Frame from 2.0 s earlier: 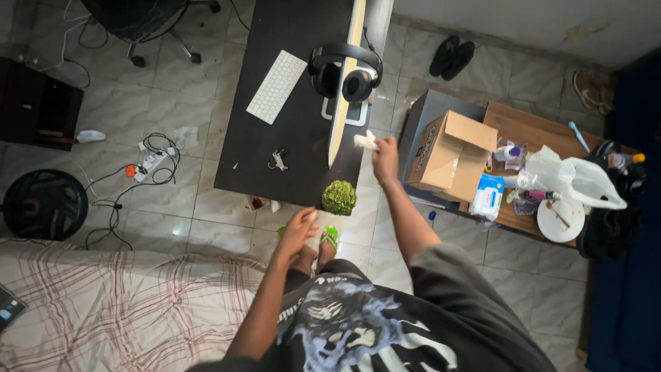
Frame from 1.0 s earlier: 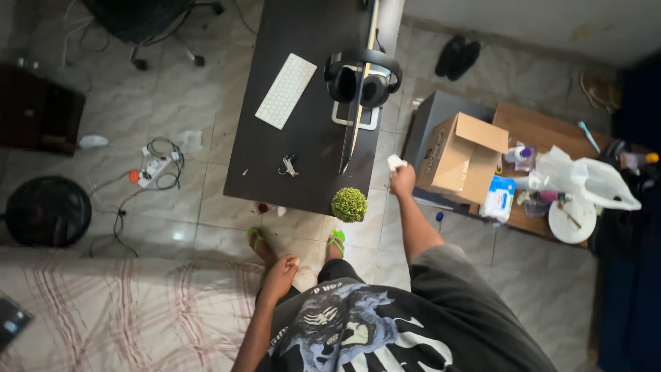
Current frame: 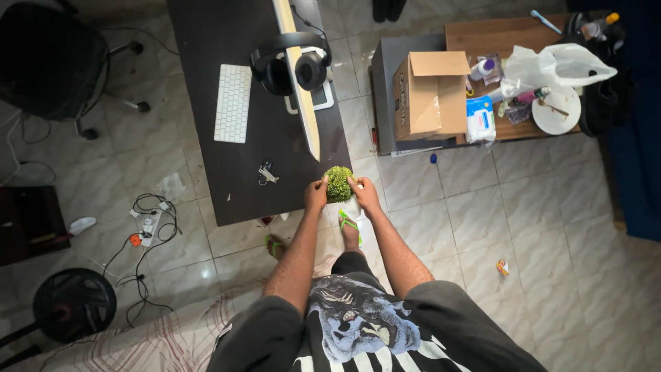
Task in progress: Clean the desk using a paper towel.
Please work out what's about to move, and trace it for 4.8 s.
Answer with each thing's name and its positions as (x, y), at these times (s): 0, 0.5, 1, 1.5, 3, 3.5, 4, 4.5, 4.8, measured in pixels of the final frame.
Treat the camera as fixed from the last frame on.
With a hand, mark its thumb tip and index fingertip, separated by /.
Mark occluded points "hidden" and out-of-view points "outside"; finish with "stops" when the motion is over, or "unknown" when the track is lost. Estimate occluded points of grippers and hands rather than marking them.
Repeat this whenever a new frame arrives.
white paper towel: (352, 207) (349, 199) (357, 204) (244, 256) (185, 184) (191, 192) (201, 214) (210, 197) (160, 191)
small round green plant: (338, 184) (337, 174) (325, 174) stops
left hand: (327, 177)/(326, 183) (332, 178)/(327, 177) (324, 195)/(319, 202) (238, 265)/(233, 260) (97, 233)/(104, 224) (69, 212)/(79, 202) (49, 194)/(65, 187) (77, 192)/(91, 187) (105, 190)/(119, 185)
right hand: (349, 180)/(352, 181) (340, 181)/(345, 168) (357, 194)/(362, 189) (246, 254)/(245, 247) (192, 186)/(193, 186) (186, 200)/(191, 197) (182, 219)/(193, 211) (193, 208)/(206, 196) (160, 197)/(166, 192)

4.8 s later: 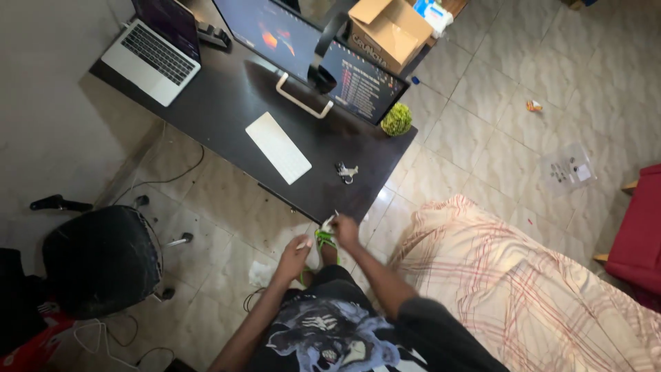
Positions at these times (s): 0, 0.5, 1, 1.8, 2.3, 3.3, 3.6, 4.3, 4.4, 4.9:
white paper towel: (328, 223) (320, 233) (320, 240) (317, 262) (311, 271) hidden hidden hidden hidden (357, 248)
bunch of keys: (346, 173) (351, 170) (375, 121) (361, 119) stops
white keyboard: (278, 148) (278, 148) (278, 148) (295, 138) (296, 147) (262, 157) stops
left hand: (312, 244)/(310, 238) (315, 217)/(321, 228) (320, 226)/(326, 233) (314, 247)/(321, 253) (306, 255)/(312, 258) (235, 199)/(238, 186) (219, 189)/(233, 166) (218, 199)/(230, 175) (214, 202)/(225, 175) (359, 252)/(347, 223)
right hand: (334, 225)/(332, 220) (346, 174)/(358, 156) (370, 120)/(382, 110) (304, 170)/(309, 134) (312, 188)/(312, 163) (266, 190)/(267, 160) (279, 185)/(272, 152) (282, 190)/(267, 161) (276, 196)/(265, 166) (360, 258)/(358, 242)

